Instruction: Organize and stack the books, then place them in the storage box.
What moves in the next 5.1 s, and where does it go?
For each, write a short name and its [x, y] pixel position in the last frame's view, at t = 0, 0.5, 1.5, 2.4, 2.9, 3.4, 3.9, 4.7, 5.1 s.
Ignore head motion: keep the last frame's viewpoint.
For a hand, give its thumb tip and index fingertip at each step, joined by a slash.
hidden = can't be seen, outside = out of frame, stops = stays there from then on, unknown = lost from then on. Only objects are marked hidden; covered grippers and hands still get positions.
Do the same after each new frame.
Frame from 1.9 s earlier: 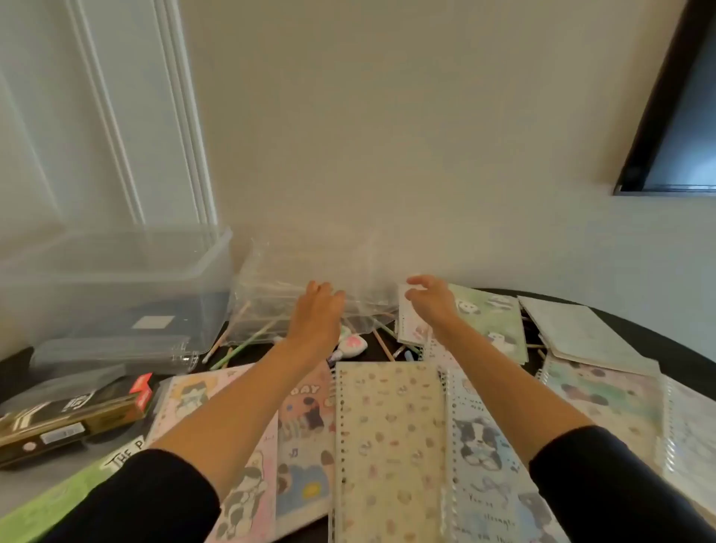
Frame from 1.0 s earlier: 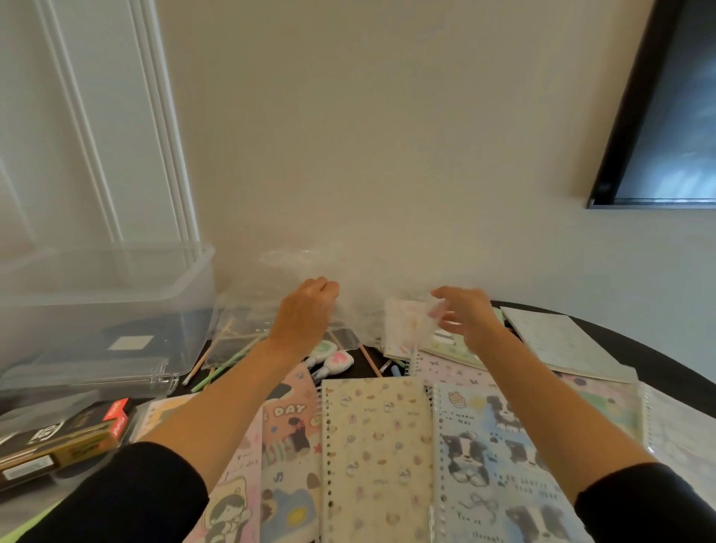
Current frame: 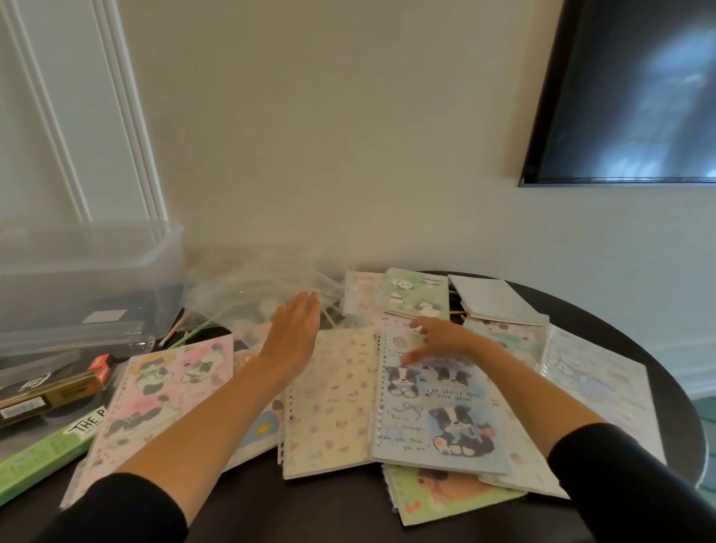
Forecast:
clear plastic bag: [268, 308] [276, 301] [267, 300] [317, 295] [321, 287] [311, 324] [318, 329] [307, 344] [307, 344]
blue puppy notebook: [434, 400] [419, 392] [398, 317] [322, 298] [315, 285] [299, 325] [306, 335] stops
green panda notebook: [416, 294] [416, 294] [416, 294] [416, 294] [416, 294] [416, 294] [416, 294] [420, 288] [415, 239]
left hand: [299, 319]/[314, 280] [307, 314]/[336, 270] [305, 296]/[310, 305] [352, 306]/[359, 299] [388, 282]/[400, 283] [355, 325]/[369, 332] [365, 299]/[368, 310] [389, 288]/[379, 290] [393, 253]/[378, 254]
right hand: [398, 361]/[408, 325] [401, 310]/[423, 316] [445, 296]/[452, 288] [383, 311]/[371, 297] [377, 305]/[363, 287] [353, 347]/[348, 342] [428, 316]/[421, 332] [443, 298]/[447, 299] [433, 271]/[431, 267]

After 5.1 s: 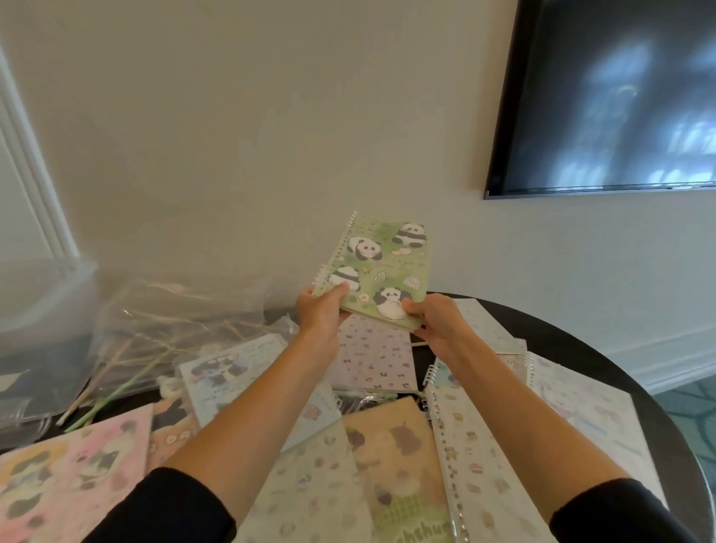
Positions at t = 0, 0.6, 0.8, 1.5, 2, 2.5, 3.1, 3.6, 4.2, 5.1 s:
clear plastic bag: [255, 383] [255, 383] [255, 383] [263, 371] [262, 375] [261, 382] [273, 373] [274, 396] [257, 409] [257, 409]
green panda notebook: [376, 270] [304, 441] [336, 470] outside outside outside [175, 508] outside stops
pink cat notebook: [67, 481] [67, 481] [67, 481] [67, 481] [67, 481] [67, 481] [67, 481] [67, 481] [95, 495] [269, 353]
left hand: [351, 288]/[335, 289] [254, 333]/[257, 336] [269, 332]/[272, 344] [270, 407]/[271, 419] [253, 415]/[255, 435] [302, 403]/[298, 397] [319, 367]/[318, 377] [289, 384]/[311, 414] [14, 513]/outside [152, 352]/[155, 384]
right hand: [398, 306]/[396, 300] [407, 331]/[393, 337] [420, 353]/[403, 341] [484, 429]/[468, 418] [416, 432]/[408, 395] [359, 453]/[342, 431] [316, 408]/[304, 395] [351, 432]/[339, 445] [117, 502]/[143, 462] [328, 352]/[314, 348]

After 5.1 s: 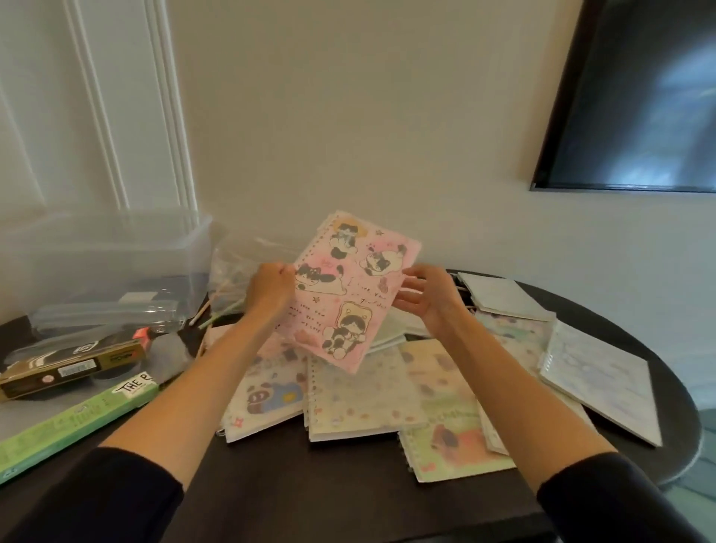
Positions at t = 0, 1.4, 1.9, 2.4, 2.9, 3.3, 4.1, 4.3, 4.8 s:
clear plastic bag: [386, 328] [353, 312] [352, 311] [352, 314] [357, 310] [349, 305] [342, 315] stops
pink cat notebook: [347, 291] [485, 375] [448, 343] [392, 343] [361, 318] [338, 305] stops
left hand: [283, 266]/[289, 284] [371, 313]/[371, 321] [358, 337]/[352, 336] [361, 344]/[346, 343] [388, 304]/[387, 316] [391, 295]/[388, 314] [407, 300]/[409, 307] [478, 285]/[477, 281] [573, 362]/[541, 348]
right hand: [404, 278]/[395, 274] [524, 369]/[519, 357] [492, 348]/[486, 334] [407, 361]/[390, 358] [404, 343]/[399, 326] [378, 324]/[372, 311] [440, 341]/[431, 330] [523, 320]/[516, 318] [620, 381]/[635, 375]

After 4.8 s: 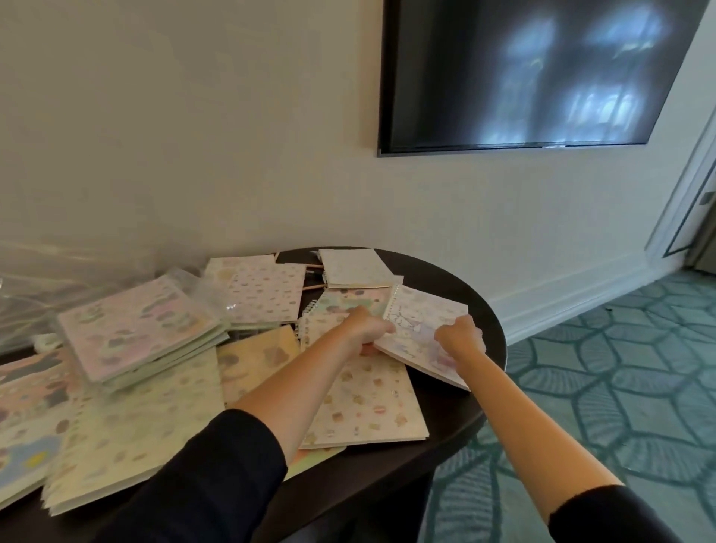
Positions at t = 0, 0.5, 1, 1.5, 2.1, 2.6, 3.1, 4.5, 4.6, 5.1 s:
clear plastic bag: [148, 327] [148, 327] [148, 327] [148, 327] [149, 320] [147, 321] [154, 326] [152, 313] [150, 312] [157, 306]
white and lilac cartoon notebook: [425, 334] [363, 287] [217, 270] [219, 296] [293, 354] [236, 331] [183, 355] [106, 314] [102, 312] [104, 304]
left hand: [395, 326]/[373, 317] [330, 276]/[326, 261] [162, 267]/[166, 265] [136, 272]/[150, 280] [148, 336]/[145, 336] [107, 362]/[88, 367] [108, 366]/[89, 395] [183, 285]/[182, 310] [181, 285]/[176, 312] [190, 289]/[183, 321]
right hand: [440, 333]/[455, 323] [394, 286]/[439, 280] [295, 274]/[297, 267] [282, 274]/[277, 264] [332, 314]/[348, 285] [304, 311]/[321, 290] [237, 351]/[243, 337] [175, 319]/[158, 309] [175, 315]/[157, 306] [170, 310]/[148, 303]

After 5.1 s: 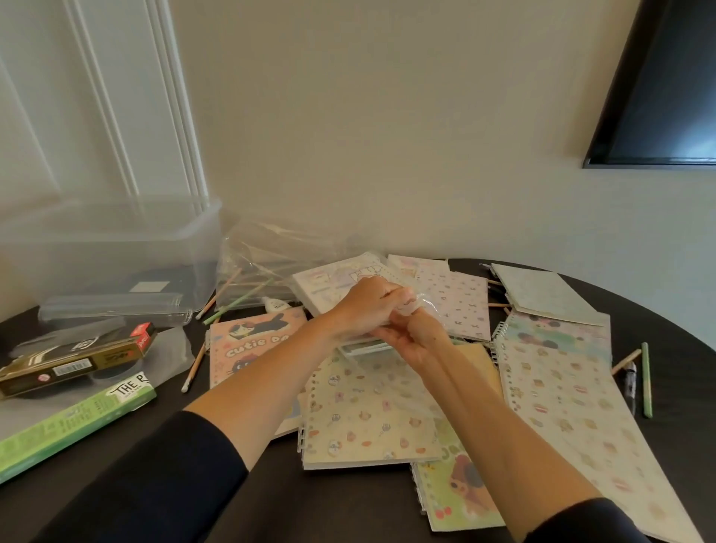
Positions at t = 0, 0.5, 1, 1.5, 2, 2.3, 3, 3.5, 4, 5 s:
clear plastic bag: [360, 296] [361, 306] [361, 311] [358, 313] [353, 315] [353, 315] [348, 307] [343, 309] [344, 301] [344, 310]
white and lilac cartoon notebook: [351, 291] [349, 299] [355, 304] [349, 306] [348, 309] [348, 309] [345, 304] [340, 305] [342, 295] [343, 305]
left hand: [411, 290]/[396, 318] [404, 329]/[410, 322] [348, 329]/[365, 316] [316, 335]/[326, 317] [295, 368]/[335, 357] [329, 361]/[333, 357] [296, 306]/[299, 336] [286, 317]/[279, 325] [281, 295]/[282, 296] [298, 298]/[290, 299]
right hand: [387, 305]/[377, 297] [396, 339]/[385, 335] [463, 351]/[467, 340] [443, 342]/[437, 330] [481, 346]/[453, 335] [467, 363]/[434, 335] [417, 300]/[410, 320] [409, 326]/[408, 327] [414, 300]/[409, 306] [421, 326]/[415, 328]

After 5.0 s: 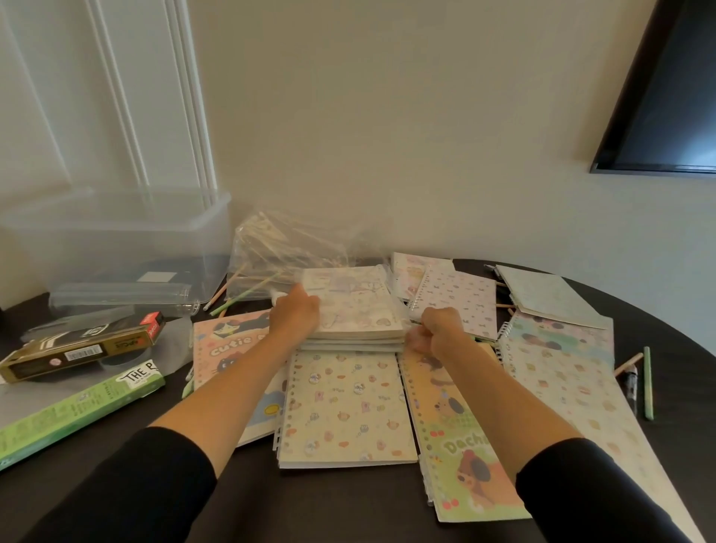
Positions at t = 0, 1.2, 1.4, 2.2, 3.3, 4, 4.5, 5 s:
clear plastic bag: [351, 306] [369, 288] [366, 291] [363, 230] [127, 197] [149, 262] [155, 272] [151, 250]
white and lilac cartoon notebook: [351, 300] [368, 282] [366, 286] [361, 226] [127, 193] [149, 262] [155, 272] [151, 250]
left hand: [307, 292]/[299, 293] [330, 282]/[331, 287] [337, 283]/[341, 293] [300, 202]/[264, 190] [50, 200]/[59, 217] unknown
right hand: [428, 324]/[422, 325] [436, 288]/[407, 302] [409, 278]/[398, 293] [401, 229]/[403, 225] [171, 174]/[183, 184] [181, 249]/[181, 253] [181, 259]/[229, 261] [190, 234]/[216, 238]

